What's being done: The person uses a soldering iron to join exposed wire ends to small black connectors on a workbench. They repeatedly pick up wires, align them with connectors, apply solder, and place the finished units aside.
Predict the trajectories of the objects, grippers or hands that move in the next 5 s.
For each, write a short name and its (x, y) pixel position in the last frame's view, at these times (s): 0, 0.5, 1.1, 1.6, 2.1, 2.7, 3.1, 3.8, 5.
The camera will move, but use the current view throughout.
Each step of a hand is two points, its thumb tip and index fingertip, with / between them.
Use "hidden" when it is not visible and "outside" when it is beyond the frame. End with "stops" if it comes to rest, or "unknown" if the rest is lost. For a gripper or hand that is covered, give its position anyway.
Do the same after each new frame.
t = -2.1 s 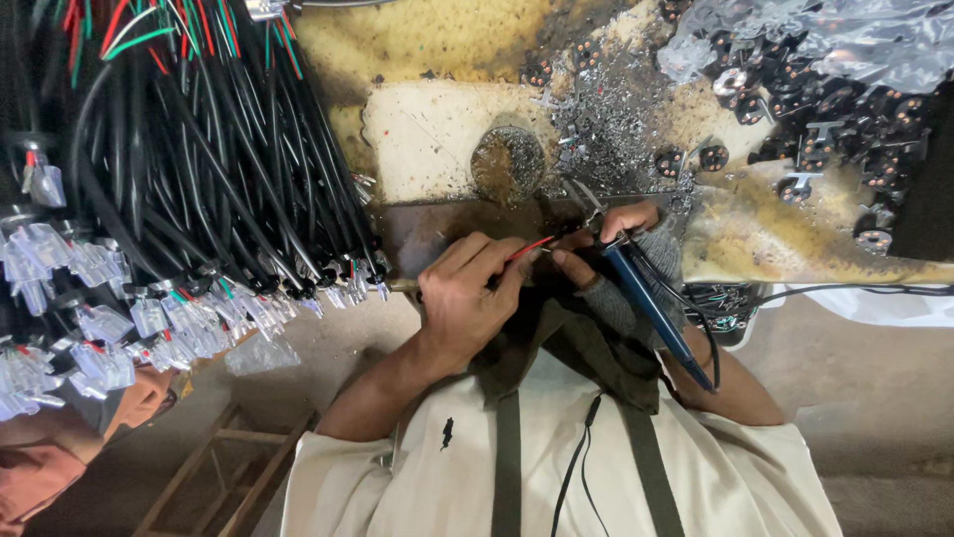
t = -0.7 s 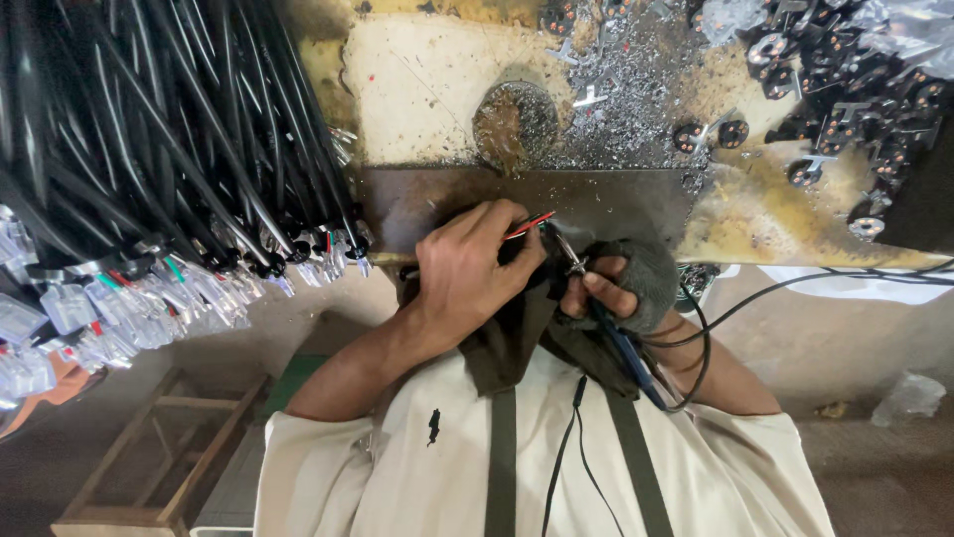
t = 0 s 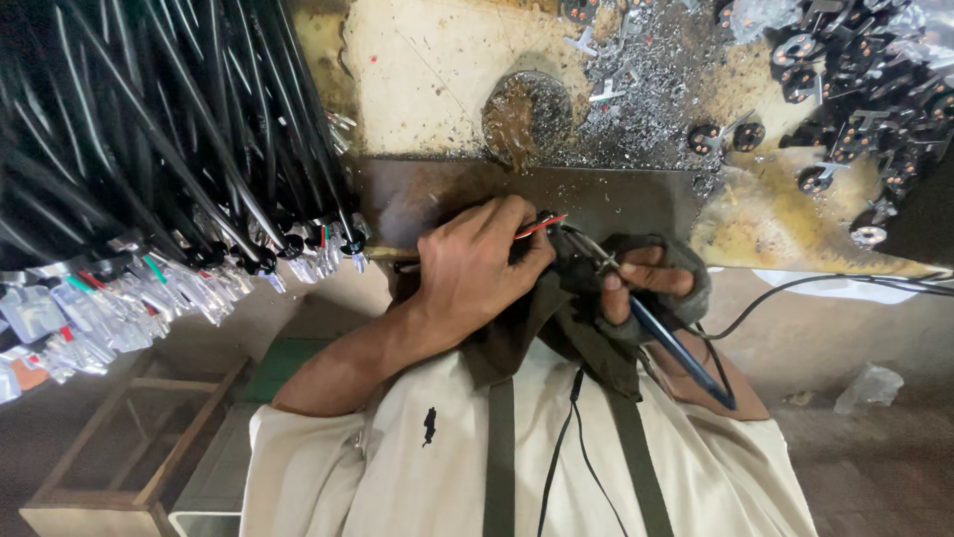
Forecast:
blue soldering iron: (644, 313) (616, 322) (653, 299) (616, 255) (624, 267) (602, 261) (591, 267) (569, 272) (626, 313)
black cable with coloured wires: (519, 234) (520, 235) (522, 229) (521, 223) (517, 227) (488, 228) (450, 192) (482, 247) (508, 234)
small round black connector: (547, 224) (547, 224) (547, 224) (557, 210) (551, 212) (527, 229) (499, 208) (538, 224) (542, 221)
left hand: (542, 231)/(524, 220) (543, 227)/(527, 217) (543, 224)/(527, 212) (535, 237)/(523, 205) (537, 233)/(535, 204) (506, 208)/(501, 200) (483, 170)/(467, 179) (520, 240)/(520, 234) (534, 227)/(513, 229)
right hand: (598, 270)/(621, 273) (595, 275)/(619, 273) (609, 256)/(638, 259) (554, 228)/(564, 212) (567, 224)/(580, 215) (538, 212)/(557, 211) (527, 225)/(537, 223) (541, 238)/(546, 246) (591, 262)/(610, 266)

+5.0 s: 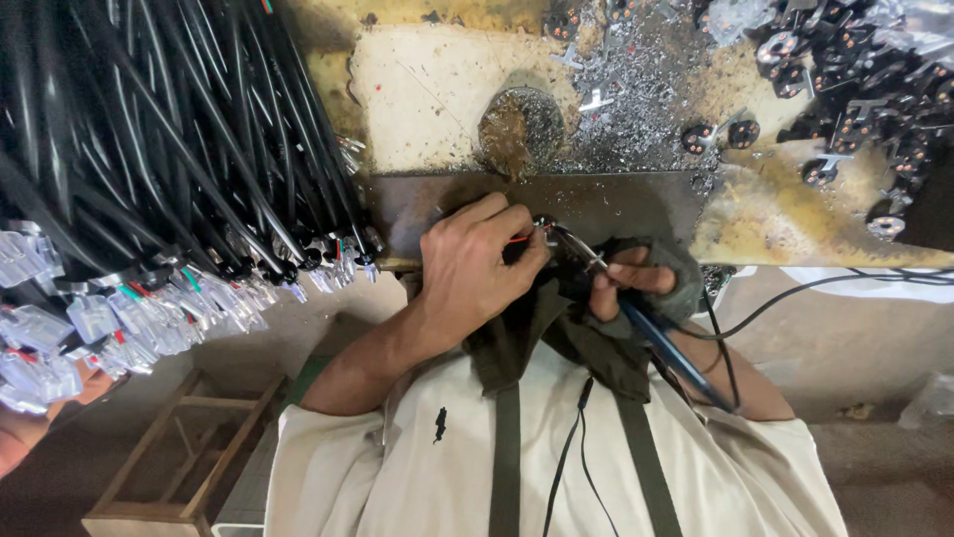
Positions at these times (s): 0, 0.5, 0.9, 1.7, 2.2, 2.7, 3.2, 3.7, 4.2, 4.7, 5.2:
blue soldering iron: (638, 316) (650, 321) (657, 328) (637, 319) (622, 309) (748, 140) (710, 227) (634, 283) (607, 265) (636, 260) (616, 248)
black cable with coloured wires: (514, 243) (517, 246) (517, 245) (518, 243) (520, 243) (520, 242) (521, 237) (522, 238) (523, 241) (535, 242) (487, 281)
small round black connector: hidden hidden hidden hidden hidden (755, 72) (624, 190) (612, 193) hidden hidden hidden
left hand: (540, 235)/(519, 237) (542, 236)/(521, 240) (543, 237)/(523, 241) (541, 229)/(520, 233) (537, 232)/(516, 238) (541, 224)/(518, 230) (543, 220)/(520, 224) (542, 230)/(519, 224) (545, 223)/(523, 228) (550, 224)/(531, 227) (472, 274)/(457, 252)
right hand: (601, 267)/(618, 269) (611, 268)/(632, 280) (611, 293)/(630, 293) (603, 270)/(623, 264) (588, 276)/(618, 257) (771, 45)/(782, 52) (632, 194)/(672, 174) (618, 222)/(591, 193) (617, 232)/(606, 203) (574, 220)/(630, 197) (558, 211)/(607, 189)

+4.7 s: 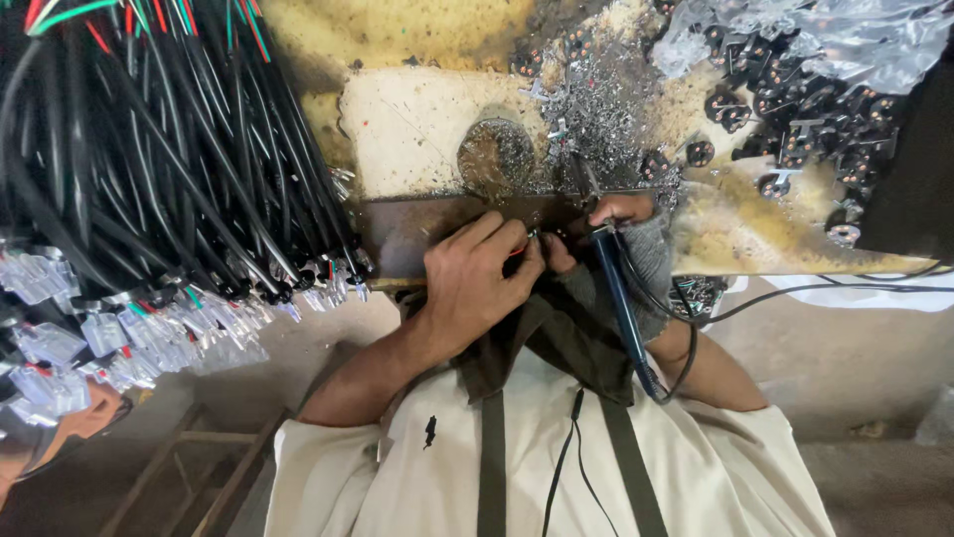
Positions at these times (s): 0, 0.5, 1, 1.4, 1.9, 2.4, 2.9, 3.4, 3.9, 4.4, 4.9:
blue soldering iron: (614, 276) (596, 265) (585, 266) (645, 250) (649, 256) (642, 260) (634, 256) (644, 252) (625, 275) (608, 278) (624, 299)
black cable with coloured wires: (514, 260) (468, 296) outside stops
black cable with coloured wires: hidden hidden (275, 139) (501, 251) (501, 261) (518, 254) (514, 251) (527, 251) (492, 258) (442, 212) (497, 266)
left hand: (532, 244)/(514, 248) (458, 292)/(444, 272) (296, 162)/(261, 122) (467, 272)/(477, 252) (530, 264)/(523, 260) (527, 243)/(521, 235) (527, 246)/(521, 239) (530, 250)/(531, 239) (531, 248)/(520, 236) (468, 200)/(455, 197) (529, 253)/(519, 240)
right hand: (555, 240)/(605, 217) (540, 232)/(584, 210) (534, 216)/(574, 203) (585, 217)/(624, 196) (565, 231)/(615, 202) (562, 243)/(622, 202) (558, 221)/(614, 196) (554, 235)/(613, 189) (558, 247)/(612, 217) (560, 251)/(597, 230) (582, 269)/(615, 246)

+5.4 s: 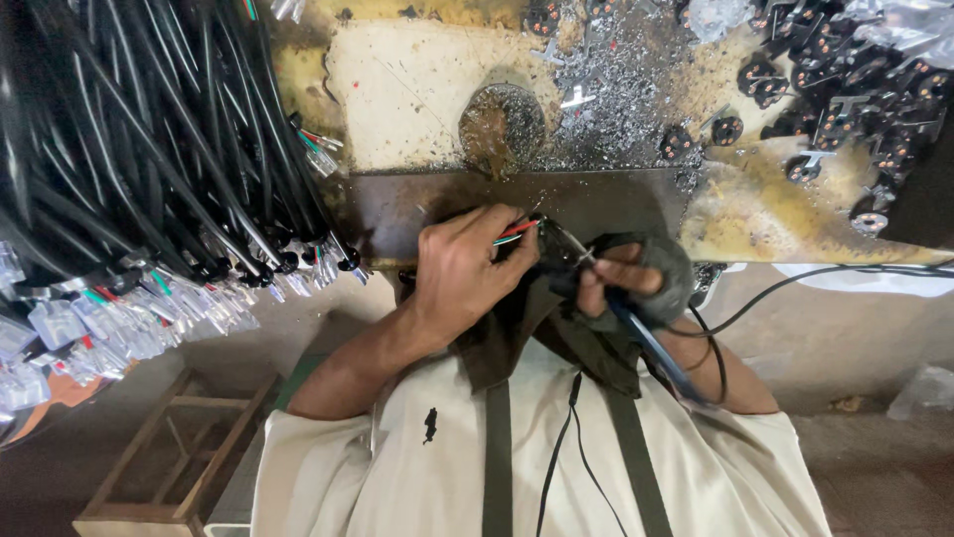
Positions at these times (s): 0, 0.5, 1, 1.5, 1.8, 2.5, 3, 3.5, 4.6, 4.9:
blue soldering iron: (626, 316) (646, 311) (640, 318) (664, 277) (595, 266) (605, 262) (628, 241) (596, 247) (593, 276) (597, 282)
black cable with coloured wires: (502, 239) (508, 239) (512, 238) (511, 235) (516, 229) (496, 224) (500, 229) (454, 225) (484, 244) (490, 247)
small round black connector: (538, 224) (538, 224) (538, 224) (539, 224) (541, 215) (550, 212) (553, 216) (514, 210) (537, 235) (532, 229)
left hand: (531, 232)/(518, 217) (536, 234)/(520, 223) (538, 236)/(522, 224) (537, 230)/(519, 223) (531, 240)/(526, 211) (525, 217)/(522, 205) (523, 221)/(525, 204) (484, 198)/(477, 195) (507, 244)/(501, 239) (519, 239)/(505, 238)
right hand: (587, 271)/(607, 275) (605, 265)/(624, 266) (599, 273)/(617, 275) (607, 254)/(624, 240) (572, 222)/(546, 222) (541, 207)/(580, 195) (543, 212)/(594, 180) (521, 227)/(541, 208) (534, 250)/(554, 248) (538, 251)/(571, 233)

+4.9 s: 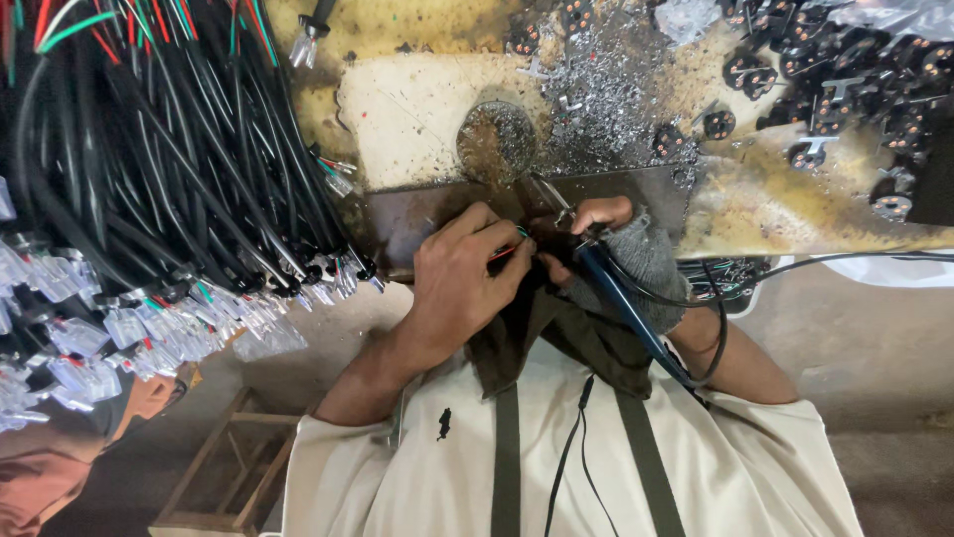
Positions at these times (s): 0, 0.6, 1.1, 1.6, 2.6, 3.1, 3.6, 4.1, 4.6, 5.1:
blue soldering iron: (608, 283) (635, 328) (644, 327) (642, 337) (664, 319) (775, 215) (749, 169) (659, 262) (715, 207) (641, 255)
black cable with coloured wires: (501, 255) (510, 256) (513, 255) (513, 259) (513, 256) (514, 252) (516, 247) (520, 242) (527, 241) (532, 238)
small round black connector: (529, 233) (543, 238) (545, 238) (545, 242) (542, 241) (542, 233) (542, 229) (545, 225) (550, 222) (555, 216)
small round black connector: hidden hidden hidden hidden hidden hidden (728, 83) (650, 167) (641, 182) hidden
left hand: (528, 246)/(515, 246) (539, 247)/(522, 250) (544, 247)/(526, 253) (543, 253)/(525, 257) (539, 247)/(520, 254) (539, 236)/(519, 247) (539, 233)/(518, 241) (543, 228)/(521, 234) (549, 226)/(528, 232) (556, 229)/(536, 233)
right hand: (549, 257)/(579, 237) (598, 282)/(614, 285) (609, 284)/(622, 285) (612, 301)/(628, 300) (619, 286)/(633, 278) (713, 171)/(747, 161) (770, 85)/(768, 88) (644, 212)/(637, 183) (649, 185)/(684, 137) (580, 218)/(627, 195)

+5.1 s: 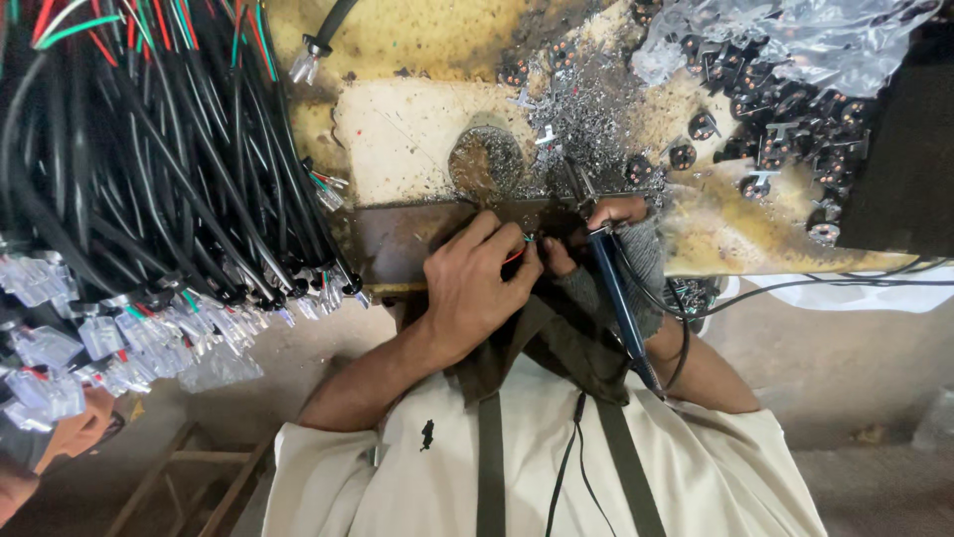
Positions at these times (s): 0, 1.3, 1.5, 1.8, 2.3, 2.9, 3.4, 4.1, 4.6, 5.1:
blue soldering iron: (611, 276) (616, 261) (616, 276) (628, 265) (611, 271) (612, 275) (601, 285) (630, 321) (630, 325) (620, 339)
black cable with coloured wires: (513, 258) outside outside outside outside hidden hidden hidden hidden hidden
black cable with coloured wires: hidden (500, 236) (519, 275) (495, 256) (494, 257) (498, 263) (442, 220) (491, 271) (500, 264) (506, 267)
left hand: (533, 251)/(514, 254) (452, 277)/(453, 259) (530, 287)/(517, 280) (522, 254)/(519, 242) (521, 248)/(513, 238) (517, 252)/(511, 242) (462, 202)/(451, 201) (521, 259)/(511, 251) stops
right hand: (554, 241)/(598, 221) (556, 230)/(561, 220) (552, 243)/(549, 231) (553, 243)/(578, 228) (539, 236)/(541, 237) (542, 249)/(550, 245) (559, 257)/(583, 239) (580, 284)/(603, 277) (582, 283)/(601, 282) (593, 301)/(609, 301)

